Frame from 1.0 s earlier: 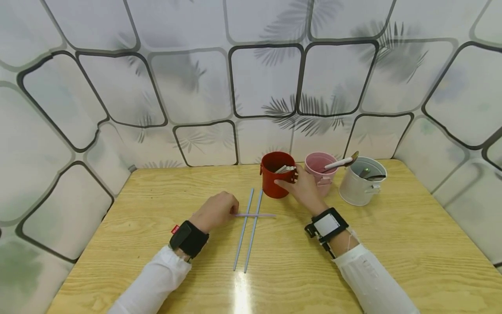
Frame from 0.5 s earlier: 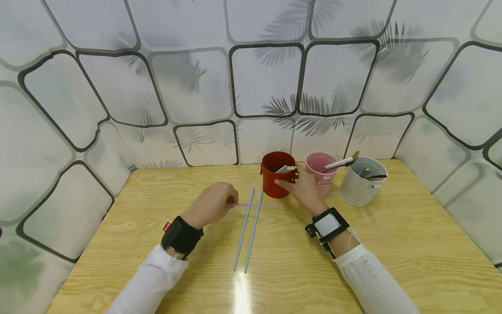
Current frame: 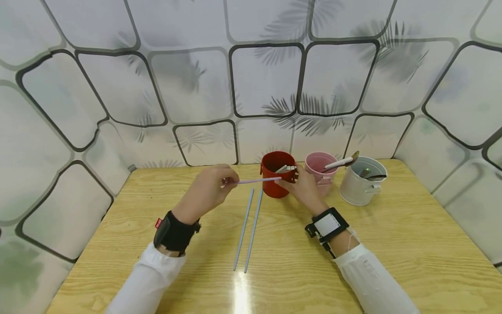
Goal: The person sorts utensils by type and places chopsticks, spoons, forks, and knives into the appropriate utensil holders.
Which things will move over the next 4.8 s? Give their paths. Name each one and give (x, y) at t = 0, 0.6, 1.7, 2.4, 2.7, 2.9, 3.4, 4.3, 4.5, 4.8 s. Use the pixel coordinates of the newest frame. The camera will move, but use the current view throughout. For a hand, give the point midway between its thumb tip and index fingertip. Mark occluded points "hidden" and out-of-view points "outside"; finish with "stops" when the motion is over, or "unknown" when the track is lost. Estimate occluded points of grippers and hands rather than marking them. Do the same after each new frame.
purple chopstick: (258, 181) (260, 140) (272, 154) (279, 169) stops
left hand: (238, 185) (255, 148) (274, 158) (277, 172) (277, 173) (277, 173) (277, 174) (273, 172) (266, 168) (251, 170)

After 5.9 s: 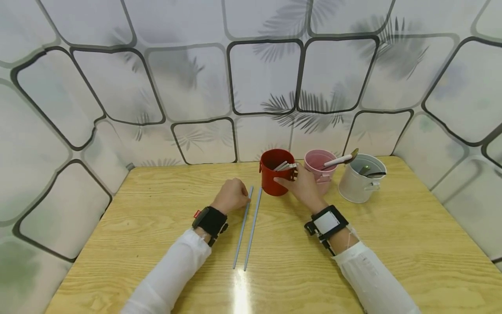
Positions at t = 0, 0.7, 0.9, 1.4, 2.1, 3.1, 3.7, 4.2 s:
light blue chopstick: (243, 227) (243, 226) (242, 226) (243, 225) (241, 209) (240, 169) (246, 146) (259, 152)
left hand: (249, 200) (248, 203) (246, 202) (247, 202) (249, 183) (247, 153) (244, 143) (256, 149)

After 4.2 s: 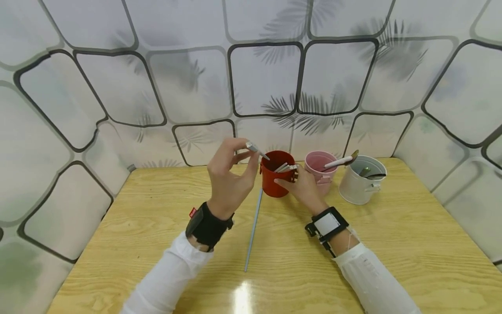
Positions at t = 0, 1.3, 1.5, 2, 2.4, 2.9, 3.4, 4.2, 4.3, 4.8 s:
light blue chopstick: (260, 153) (278, 167) stops
left hand: (256, 150) (279, 168) (279, 169) (279, 169) (275, 169) (262, 169) (259, 178) (259, 189) (259, 190) (259, 194)

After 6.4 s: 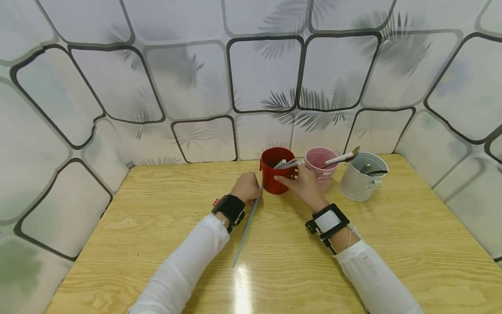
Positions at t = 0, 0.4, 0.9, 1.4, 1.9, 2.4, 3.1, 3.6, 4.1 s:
light blue chopstick: (248, 226) (243, 220) (241, 204) (238, 157) (229, 132) (258, 143) (274, 157) (277, 161) hidden
left hand: (257, 193) (254, 188) (247, 164) (231, 133) (216, 123) (248, 136) (273, 156) (276, 161) unknown

